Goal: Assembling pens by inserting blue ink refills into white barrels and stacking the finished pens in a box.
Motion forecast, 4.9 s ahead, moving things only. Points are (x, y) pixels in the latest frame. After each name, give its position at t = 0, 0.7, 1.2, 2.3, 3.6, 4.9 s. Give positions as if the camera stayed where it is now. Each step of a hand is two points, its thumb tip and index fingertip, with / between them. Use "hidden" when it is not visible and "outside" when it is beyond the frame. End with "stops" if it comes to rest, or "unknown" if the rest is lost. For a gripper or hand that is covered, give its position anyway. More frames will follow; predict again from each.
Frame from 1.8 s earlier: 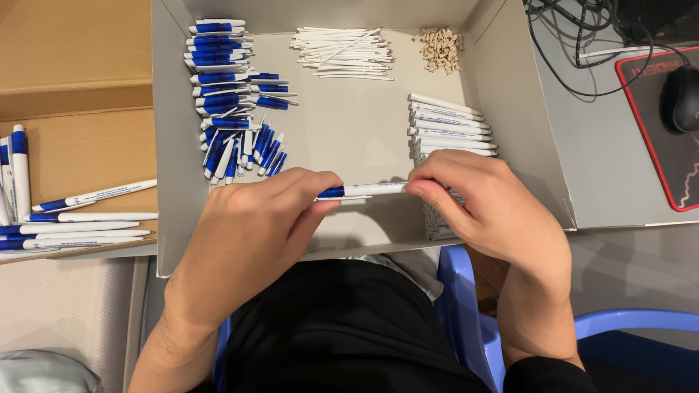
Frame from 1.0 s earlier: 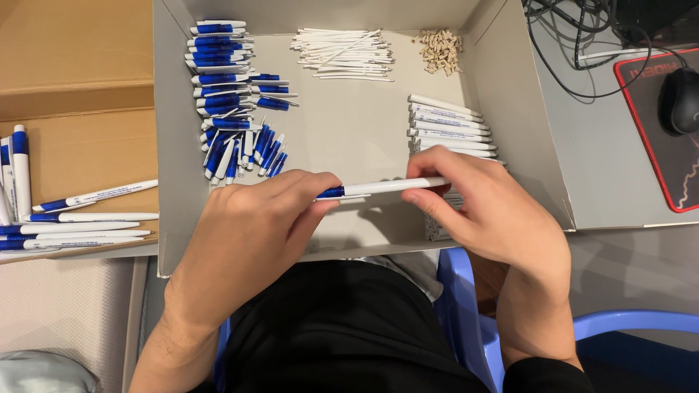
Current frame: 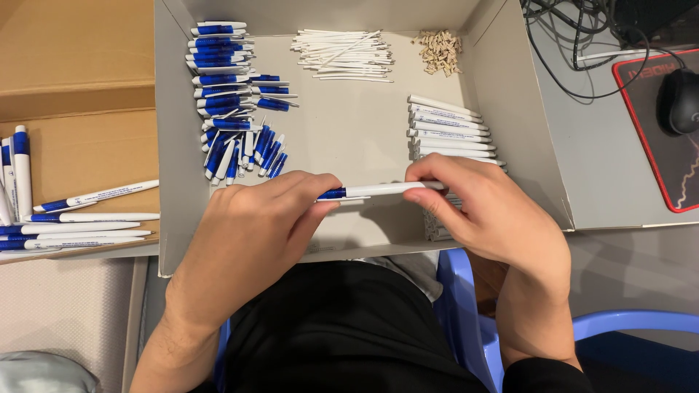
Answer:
white pen barrel: (394, 188) (395, 188) (394, 188) (396, 190) (401, 189) (410, 176)
blue pen top with white clip: (331, 194) (332, 194) (332, 195) (332, 195) (336, 194) (322, 181)
left hand: (330, 204)/(332, 186) (331, 205)/(333, 186) (331, 206)/(333, 189) (330, 206)/(333, 189) (331, 207)/(333, 187) (317, 194)/(328, 174)

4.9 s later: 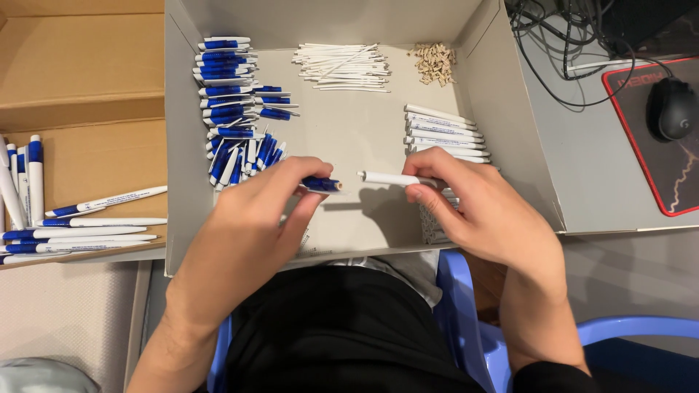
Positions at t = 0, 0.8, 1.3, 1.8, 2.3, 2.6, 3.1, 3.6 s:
white pen barrel: (404, 180) (415, 172) (396, 181) (409, 172) (455, 53) (443, 49) (453, 40) (446, 99)
blue pen top with white clip: (320, 184) (327, 191) (342, 195) (322, 185) (252, 158) (248, 157) (240, 151) (227, 80)
small beige click piece: (339, 186) hidden hidden (366, 186) hidden hidden hidden hidden
left hand: (315, 197)/(326, 177) (310, 195)/(324, 184) (284, 213)/(334, 184) (285, 178)/(308, 171) (243, 165)/(240, 149) (239, 167)/(233, 149) (227, 157)/(224, 146) (201, 90)/(188, 102)
right hand: (414, 189)/(412, 183) (383, 189)/(376, 198) (358, 202)/(365, 213) (374, 193)/(370, 196) (459, 61)/(463, 74) (478, 54)/(473, 56) (473, 48)/(487, 45) (450, 107)/(447, 99)

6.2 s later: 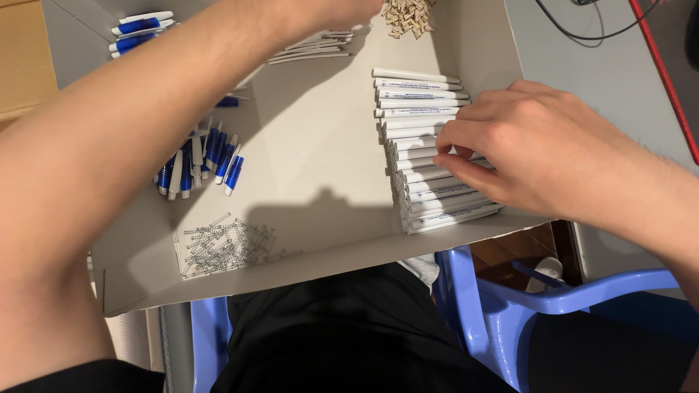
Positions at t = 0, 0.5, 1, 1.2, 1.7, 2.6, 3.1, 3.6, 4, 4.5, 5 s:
white pen barrel: (58, 220) (58, 220) (58, 220) (58, 220) (58, 220) (58, 220) (51, 248) (13, 209) outside (322, 115) (325, 112)
blue pen top with white clip: outside outside outside outside outside (3, 244) (8, 247) outside outside (208, 150) (229, 133)
right hand: (445, 162)/(450, 153) (445, 161)/(450, 151) (448, 160)/(448, 148) (440, 159)/(441, 148) (418, 163)/(421, 153) (421, 163)/(420, 152) (424, 161)/(426, 153) (426, 159)/(424, 149) (404, 136)/(399, 114) (359, 113)/(341, 101) (361, 101)/(365, 116)

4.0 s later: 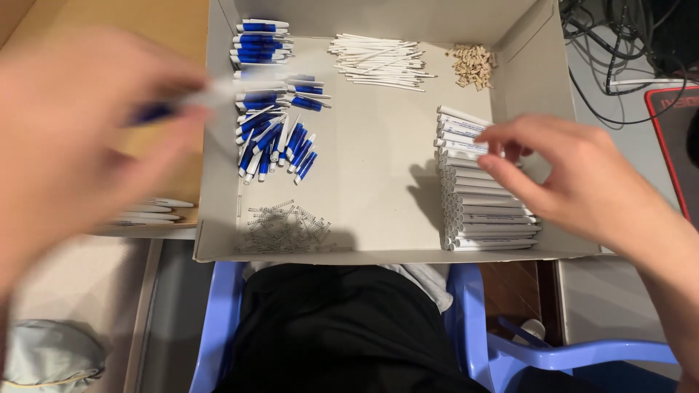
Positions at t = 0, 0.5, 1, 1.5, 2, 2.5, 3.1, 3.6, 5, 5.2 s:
white pen barrel: (232, 90) (435, 136) (427, 135) (426, 139) (426, 139) (426, 138) (426, 139) (426, 144) (417, 173) (418, 174)
blue pen top with white clip: (153, 111) (374, 139) (368, 133) (368, 140) (370, 133) (372, 133) hidden hidden (353, 173) (356, 175)
left hand: (205, 110)/(200, 82) (393, 149)/(391, 132) (363, 144)/(361, 128) (366, 160)/(363, 128) (367, 137)/(342, 139) (360, 148)/(358, 126) (322, 137)/(346, 147) (335, 138)/(352, 149) (361, 182)/(358, 175) (361, 184)/(357, 178)
right hand: (484, 168)/(480, 150) (457, 141)/(439, 129) (447, 133)/(442, 147) (443, 138)/(442, 158) (439, 146)/(431, 147) (442, 142)/(458, 167) (446, 141)/(452, 164) (447, 144)/(463, 169) (433, 179)/(419, 173) (432, 178)/(431, 178)

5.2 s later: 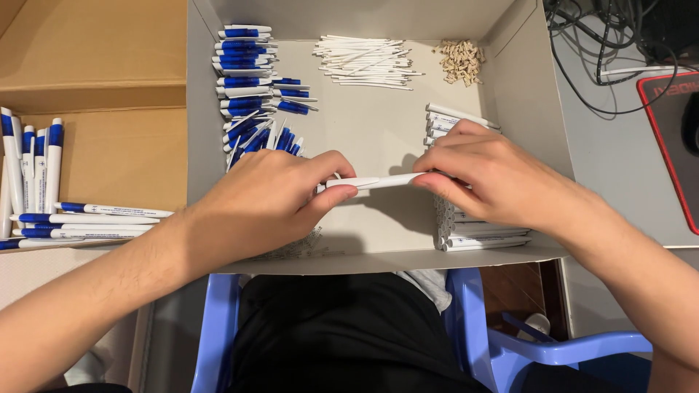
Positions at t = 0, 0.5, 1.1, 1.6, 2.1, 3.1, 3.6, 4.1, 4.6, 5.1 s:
blue pen top with white clip: (339, 183) (337, 187) (337, 189) (336, 190) (336, 193) stops
left hand: (346, 191)/(343, 184) (345, 192)/(345, 194) (344, 193)/(344, 195) (344, 196)/(342, 195) (347, 198)/(345, 199) (345, 202)/(346, 200) (346, 203)/(347, 203) (345, 205)/(345, 204) (344, 203)/(343, 205) (342, 204)/(339, 204)
right hand: (417, 182)/(418, 181) (421, 192)/(420, 190) (422, 187)/(421, 185) (419, 198)/(418, 179) stops

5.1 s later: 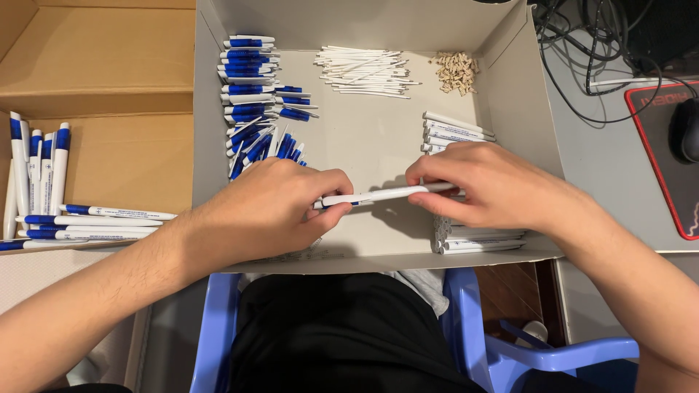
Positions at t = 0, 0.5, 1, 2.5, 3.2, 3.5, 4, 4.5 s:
white pen barrel: (405, 191) (422, 178) (443, 174) (485, 165) (497, 209) (490, 218) hidden hidden
blue pen top with white clip: (334, 201) (333, 200) (331, 200) (331, 202) (327, 197) (329, 198) (329, 202) (280, 171)
thin white ink refill: hidden (367, 196) (377, 192) (384, 187) (382, 175) (383, 179) (383, 192) (329, 158)
small metal spring: hidden hidden hidden (411, 177) (407, 164) (408, 168) (411, 185) (397, 174)
left hand: (343, 208)/(340, 208) (340, 207)/(349, 200) (337, 207)/(345, 197) (328, 206)/(344, 201) (329, 203)/(342, 194) (328, 205)/(342, 198) (328, 207)/(333, 201) (272, 177)/(273, 170)
right hand: (416, 201)/(412, 191) (433, 189)/(427, 174) (455, 185)/(451, 166) (501, 176)/(495, 159) (494, 223)/(496, 208) (496, 231)/(501, 217) (453, 185)/(451, 180) (406, 182)/(409, 188)

